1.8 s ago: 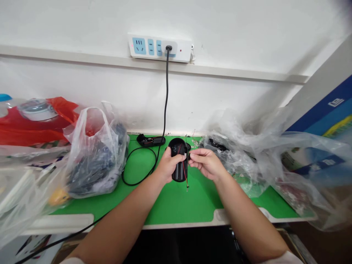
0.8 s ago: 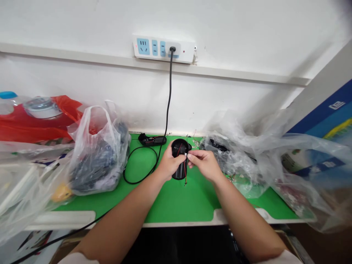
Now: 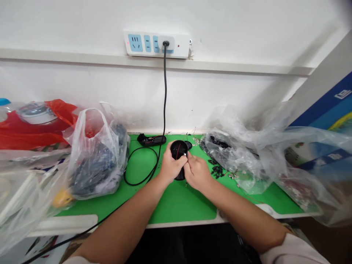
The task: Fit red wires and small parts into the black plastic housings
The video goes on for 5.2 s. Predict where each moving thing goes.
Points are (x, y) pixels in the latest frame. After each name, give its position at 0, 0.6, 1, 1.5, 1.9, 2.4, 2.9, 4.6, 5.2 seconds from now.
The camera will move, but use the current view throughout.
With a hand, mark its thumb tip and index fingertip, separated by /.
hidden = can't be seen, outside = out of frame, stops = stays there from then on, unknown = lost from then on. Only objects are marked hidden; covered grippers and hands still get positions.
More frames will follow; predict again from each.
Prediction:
black plastic housing with red wire: (179, 158) (182, 162) (184, 161) (185, 158) (186, 156) (188, 160) (197, 168) hidden hidden
black plastic housing with red wire: (187, 146) (187, 146) (187, 146) (187, 146) (187, 146) (187, 146) (187, 146) (181, 139) (176, 141)
left hand: (186, 156)/(181, 145) (188, 157)/(185, 150) (197, 162)/(195, 153) (196, 162)/(195, 149) (197, 164)/(195, 151) (197, 171)/(199, 150) (205, 185)/(203, 163) (166, 231)/(171, 214) (178, 139)/(173, 133)
right hand: (187, 161)/(182, 158) (194, 149)/(188, 142) (191, 151)/(188, 140) (192, 150)/(188, 140) (193, 168)/(189, 138) (196, 158)/(190, 140) (202, 142)/(194, 139) (194, 148)/(195, 141) (193, 165)/(188, 149)

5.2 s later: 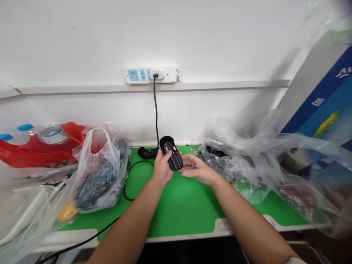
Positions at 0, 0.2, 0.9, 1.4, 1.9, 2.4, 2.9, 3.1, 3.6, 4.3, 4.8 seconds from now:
black plastic housing with red wire: (172, 153) (170, 155) (173, 157) (174, 161) (178, 168) stops
small black plastic clip: hidden hidden hidden hidden hidden (201, 164) (190, 162) stops
left hand: (173, 152)/(169, 147) (173, 151)/(168, 146) (174, 152)/(172, 149) (180, 157)/(174, 152) (185, 162)/(180, 157) (185, 163)/(181, 156) (185, 162)/(179, 155) (185, 162)/(180, 155) (187, 163)/(181, 152) (187, 163)/(182, 157) (188, 164)/(182, 154)
right hand: (187, 176)/(184, 160) (196, 169)/(188, 165) (184, 173)/(185, 176) (205, 160)/(208, 169) (210, 172)/(209, 173) (200, 165)/(201, 166) (192, 163)/(189, 157) (192, 163)/(190, 158) (190, 164)/(190, 161) (191, 164)/(191, 162) (190, 165)/(192, 163)

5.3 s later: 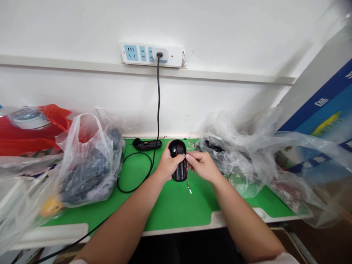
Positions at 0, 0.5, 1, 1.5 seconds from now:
black plastic housing with red wire: (178, 161) (177, 160) (177, 161) (183, 168)
left hand: (185, 155)/(179, 144) (182, 155)/(177, 143) (182, 156)/(177, 144) (192, 163)/(191, 155)
right hand: (186, 158)/(186, 163) (185, 160)/(181, 164) (185, 160)/(181, 164) (192, 151)/(186, 143)

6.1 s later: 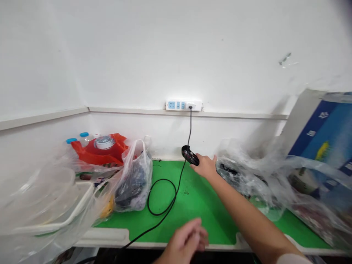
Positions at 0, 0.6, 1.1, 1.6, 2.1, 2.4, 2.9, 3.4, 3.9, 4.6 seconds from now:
black plastic housing with red wire: (190, 155) (194, 167) (187, 166) (188, 165) (189, 167) (191, 172) (195, 176) (198, 179) stops
small black plastic clip: hidden hidden hidden hidden hidden hidden hidden hidden (229, 189) (207, 176)
left hand: (199, 230)/(200, 220) (197, 168)/(194, 163) (189, 165)/(188, 162) (190, 164)/(189, 161) (190, 165)/(188, 163) (195, 168)/(192, 166) (201, 173)/(196, 169) (204, 175)/(200, 172) (205, 176)/(201, 172) (203, 174)/(197, 167)
right hand: (192, 164)/(196, 157) (194, 179)/(197, 168) (203, 175)/(204, 183) (201, 179)/(202, 183) (201, 179)/(204, 187) (216, 167)/(212, 174) (245, 194)/(243, 199) (240, 199)/(237, 200) (232, 187)/(232, 189) (210, 175)/(207, 174)

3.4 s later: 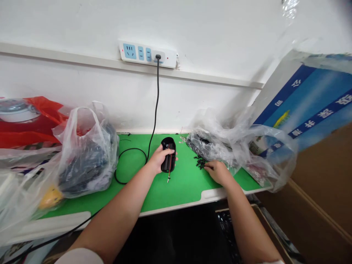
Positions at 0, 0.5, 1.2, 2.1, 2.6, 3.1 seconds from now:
small black plastic clip: hidden (198, 161) (177, 151) stops
left hand: (174, 151)/(171, 147) (174, 151)/(171, 147) (173, 150)/(168, 142) (175, 153)/(169, 140) (173, 151)/(167, 140) (174, 154)/(169, 142)
right hand: (206, 167)/(203, 168) (200, 159)/(200, 161) (180, 150)/(178, 149) (178, 152)/(178, 152) (175, 152)/(176, 161) (176, 158)/(173, 160)

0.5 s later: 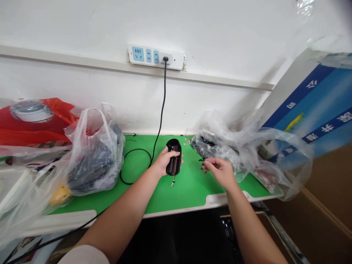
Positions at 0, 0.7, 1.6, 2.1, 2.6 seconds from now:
small black plastic clip: (203, 164) (182, 153) (182, 154) stops
left hand: (180, 153)/(176, 149) (178, 152)/(173, 144) (180, 155)/(174, 142) (178, 153)/(172, 142) (179, 156)/(174, 144)
right hand: (205, 162)/(205, 163) (185, 152)/(183, 151) (183, 154)/(183, 154) (180, 154)/(181, 163) (181, 160)/(178, 161)

